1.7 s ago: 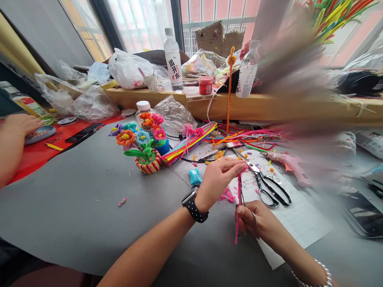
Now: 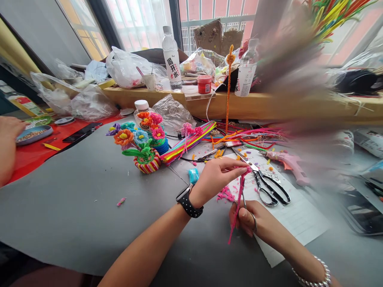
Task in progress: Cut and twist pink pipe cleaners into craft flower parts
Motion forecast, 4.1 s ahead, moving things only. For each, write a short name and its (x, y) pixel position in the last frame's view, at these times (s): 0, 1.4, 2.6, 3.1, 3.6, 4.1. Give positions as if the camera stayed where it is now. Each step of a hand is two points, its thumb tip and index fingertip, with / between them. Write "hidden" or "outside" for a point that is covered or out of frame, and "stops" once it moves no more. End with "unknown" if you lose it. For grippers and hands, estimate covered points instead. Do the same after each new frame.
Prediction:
pink pipe cleaner flower with stem: (241, 189) (244, 188) (246, 190) (247, 189) (247, 188) (246, 183)
small metal scissors: (244, 204) (247, 201) (251, 202) (251, 201) stops
left hand: (249, 169)/(252, 169) (246, 167)/(249, 164) (250, 169)/(254, 167) (248, 166)/(252, 164) (248, 165)/(253, 163) (243, 160)/(249, 156)
right hand: (238, 209)/(235, 228) (236, 202)/(245, 234) (256, 207)/(246, 236) (247, 202)/(247, 232) (246, 202)/(249, 234) (246, 208)/(256, 243)

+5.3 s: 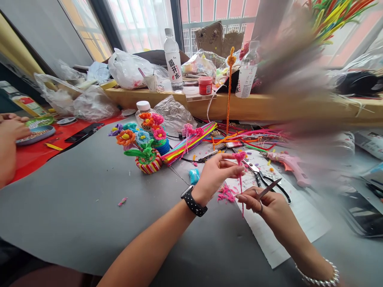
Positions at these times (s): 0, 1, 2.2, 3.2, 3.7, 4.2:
pink pipe cleaner flower with stem: (241, 171) (228, 166) (230, 168) (231, 170) (230, 169) (229, 167)
small metal scissors: (264, 192) (240, 217) (241, 213) (238, 211) (239, 211) (241, 209)
left hand: (247, 168)/(237, 160) (230, 152)/(225, 144) (233, 155)/(227, 147) (236, 159)/(230, 149) (233, 155)/(226, 146) (230, 152)/(223, 145)
right hand: (238, 196)/(240, 207) (246, 231)/(226, 242) (251, 230)/(248, 264) (238, 224)/(248, 256) (235, 220)/(252, 251) (235, 216)/(254, 249)

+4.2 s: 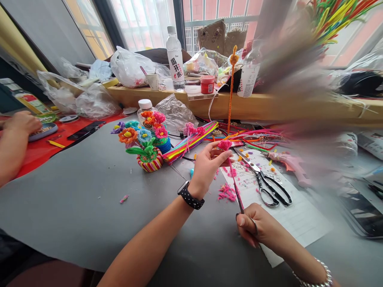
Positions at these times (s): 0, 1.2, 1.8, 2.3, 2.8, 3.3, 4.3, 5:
small metal scissors: (242, 208) (239, 218) (238, 218) (240, 215) (240, 213) (241, 209) (237, 218) (240, 214)
right hand: (236, 215)/(255, 248) (248, 243)/(238, 258) (242, 239)/(245, 263) (237, 232)/(253, 257) (235, 228)/(256, 256) (234, 219)/(255, 254) (247, 242)/(230, 261) (249, 233)/(243, 265)

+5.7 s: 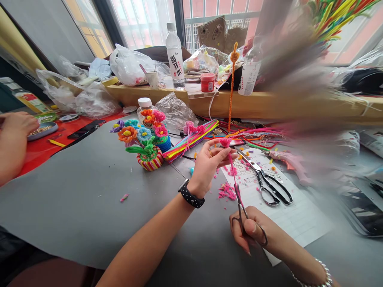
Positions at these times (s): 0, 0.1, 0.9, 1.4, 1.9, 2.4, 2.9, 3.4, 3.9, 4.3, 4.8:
pink pipe cleaner flower with stem: (231, 163) (232, 163) (232, 163) (232, 163) (231, 163) (230, 162) (232, 161) (231, 161) (229, 159) (235, 164) (238, 166)
left hand: (231, 148)/(225, 143) (232, 149)/(225, 143) (233, 149)/(226, 143) (233, 149)/(226, 143) (233, 149)/(225, 142) (228, 147)/(221, 141) (234, 152)/(222, 142) (232, 150)/(220, 142) (229, 148)/(219, 141) (238, 155)/(228, 145) (242, 159)/(232, 148)
right hand: (246, 222)/(250, 256) (248, 224)/(248, 258) (246, 223)/(246, 257) (252, 230)/(247, 262) (246, 226)/(251, 257) (239, 222)/(253, 250) (234, 218)/(246, 246) (233, 219)/(251, 247) (235, 213)/(250, 249) (244, 228)/(229, 245) (241, 221)/(242, 250)

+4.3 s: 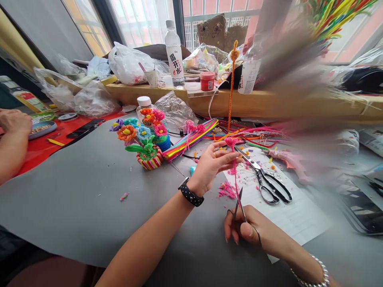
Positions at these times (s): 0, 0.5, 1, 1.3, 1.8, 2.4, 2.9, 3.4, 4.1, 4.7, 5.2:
small metal scissors: (239, 209) (240, 206) (240, 203) (242, 205) (242, 203) (243, 203) (238, 209) (238, 210) (239, 204) (243, 203) (267, 192)
left hand: (238, 154)/(228, 144) (242, 157)/(232, 147) (239, 155)/(228, 145) (240, 156)/(230, 146) (238, 154)/(228, 145) (235, 152)/(225, 144) (242, 157)/(230, 146) (244, 160)/(231, 149) (236, 150)/(222, 143) (233, 148)/(219, 140) (244, 156)/(229, 145)
right hand: (244, 226)/(229, 243) (241, 220)/(242, 248) (242, 218)/(245, 247) (248, 219)/(242, 251) (240, 215)/(248, 245) (233, 216)/(234, 243) (242, 224)/(231, 243) (241, 227)/(238, 251) (234, 215)/(250, 245) (232, 210)/(250, 244) (239, 199)/(238, 210)

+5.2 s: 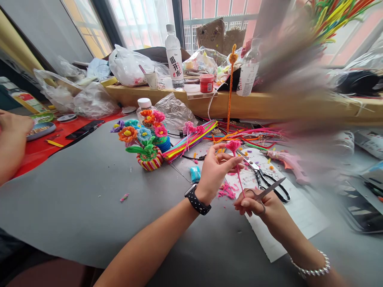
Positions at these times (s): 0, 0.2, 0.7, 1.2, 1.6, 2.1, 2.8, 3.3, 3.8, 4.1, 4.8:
pink pipe cleaner flower with stem: (236, 163) (240, 161) (238, 161) (257, 180) (258, 182) (246, 163) (260, 161) (291, 152) (265, 156) (242, 167) (242, 171)
small metal scissors: (266, 192) (269, 190) (261, 188) (257, 203) (255, 208) (262, 182) (272, 182) (297, 186) (279, 187) (262, 190) (259, 190)
left hand: (243, 156)/(228, 146) (247, 161)/(234, 150) (242, 158)/(242, 158) (260, 187)/(259, 188) (260, 193)/(256, 195) (251, 169)/(251, 170) (238, 164)/(235, 166) (214, 170)/(214, 175) (226, 150)/(223, 139) (239, 155)/(245, 140) (238, 157)/(243, 151)
right hand: (239, 199)/(238, 210) (241, 193)/(240, 207) (249, 195)/(239, 217) (241, 208)/(241, 228) (237, 222)/(231, 227) (244, 191)/(241, 196) (252, 188)/(250, 199) (279, 185)/(274, 190) (257, 188)/(252, 195) (245, 199)/(241, 211) (248, 197)/(245, 216)

